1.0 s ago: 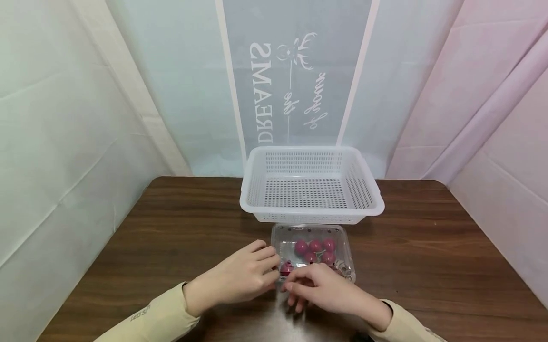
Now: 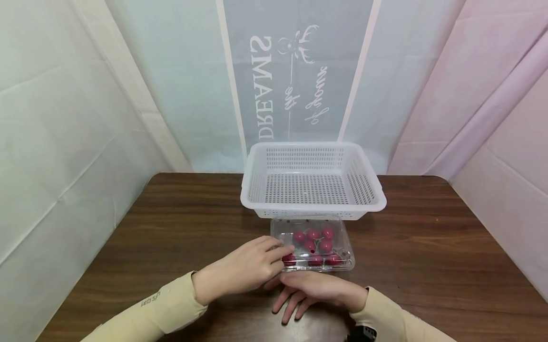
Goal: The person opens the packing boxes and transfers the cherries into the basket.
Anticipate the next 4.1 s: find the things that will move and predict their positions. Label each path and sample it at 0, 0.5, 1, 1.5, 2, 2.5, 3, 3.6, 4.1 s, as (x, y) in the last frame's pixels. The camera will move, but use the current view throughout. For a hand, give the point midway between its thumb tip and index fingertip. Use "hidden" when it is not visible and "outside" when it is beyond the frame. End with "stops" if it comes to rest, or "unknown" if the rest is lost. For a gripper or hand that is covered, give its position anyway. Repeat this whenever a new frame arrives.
left hand: (282, 269) (287, 265) (285, 266) (284, 265) (283, 267) (287, 266) (284, 267) (305, 272) (345, 278)
right hand: (276, 287) (276, 282) (280, 276) (282, 276) (282, 277) (282, 278) (282, 279) (296, 299) (343, 310)

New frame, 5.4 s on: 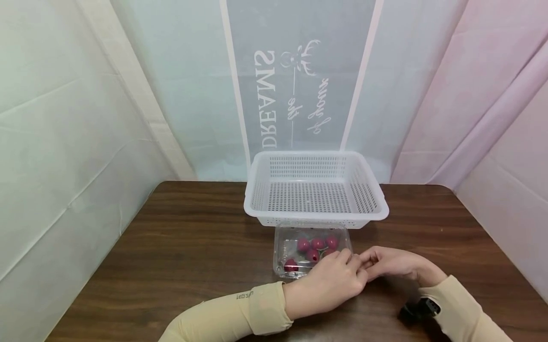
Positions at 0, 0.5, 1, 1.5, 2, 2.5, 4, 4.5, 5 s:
clear plastic clamshell cherry box: (313, 252) (312, 252) (312, 253) (312, 252) (313, 252) (313, 252) (324, 254) (333, 265) (335, 268)
red cherry with stem: (303, 246) (302, 245) (302, 245) (302, 245) (303, 245) (303, 246) hidden hidden (320, 274)
left hand: (363, 276) (360, 278) (361, 277) (361, 276) (366, 276) (367, 276) (348, 263) (347, 244) (343, 234)
right hand: (364, 281) (360, 280) (360, 282) (362, 283) (362, 282) (359, 281) (375, 273) (381, 268) (383, 262)

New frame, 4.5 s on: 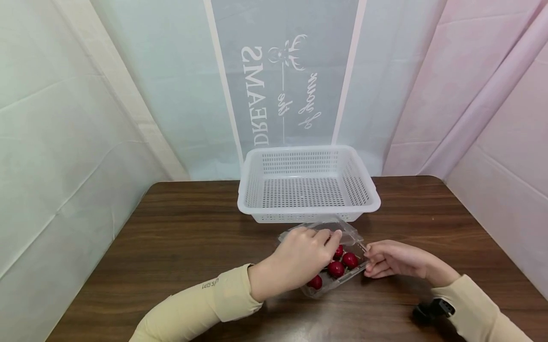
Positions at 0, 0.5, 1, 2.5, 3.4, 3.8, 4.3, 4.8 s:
clear plastic clamshell cherry box: (328, 258) (329, 261) (325, 263) (320, 269) (308, 268) (303, 266) (302, 261) (302, 259)
red cherry with stem: hidden (315, 268) (316, 269) (330, 281) (321, 280) (315, 278) (313, 272) (313, 267)
left hand: (340, 238) (336, 228) (323, 223) (269, 238) (245, 251) (238, 253) stops
right hand: (375, 259) (377, 253) (375, 250) (374, 243) (363, 240) (358, 242) (354, 238) (354, 234)

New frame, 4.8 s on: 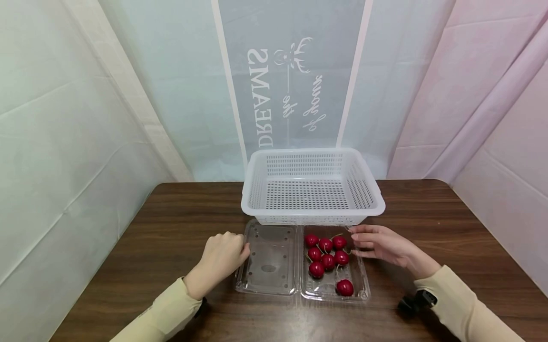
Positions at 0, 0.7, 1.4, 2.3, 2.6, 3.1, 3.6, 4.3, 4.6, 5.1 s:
left hand: (243, 252) (249, 255) (251, 252) (265, 245) (281, 245) (296, 253) (299, 256) stops
right hand: (358, 237) (358, 234) (358, 233) (363, 231) (365, 234) (365, 234) (356, 236) (336, 241) (332, 251) (328, 259)

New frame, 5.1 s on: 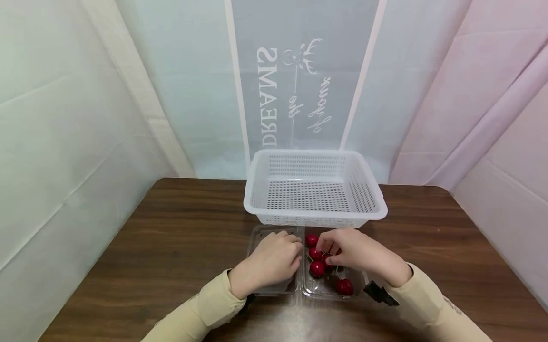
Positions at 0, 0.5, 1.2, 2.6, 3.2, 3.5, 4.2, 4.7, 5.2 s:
red cherry with stem: (318, 269) (318, 269) (318, 269) (317, 270) (318, 259) (320, 255) (327, 244) (330, 232) (331, 214)
right hand: (328, 260) (326, 265) (325, 270) (327, 276) (326, 266) (324, 261) (330, 247) (331, 238) (334, 219)

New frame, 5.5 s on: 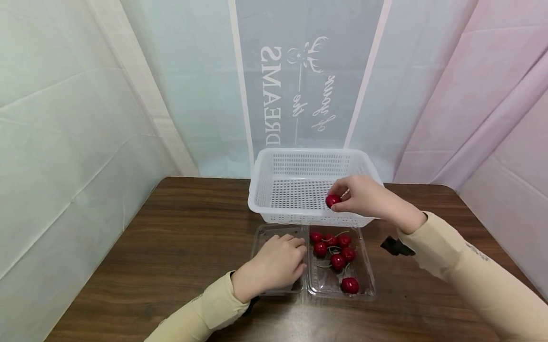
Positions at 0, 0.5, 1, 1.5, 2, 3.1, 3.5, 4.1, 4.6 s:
red cherry with stem: (332, 201) (321, 184) (308, 174) (298, 169) (294, 169) (281, 181) (277, 186) (274, 190) (275, 192)
right hand: (335, 207) (325, 189) (312, 177) (301, 171) (297, 172) (286, 183) (281, 187) (278, 192) (279, 194)

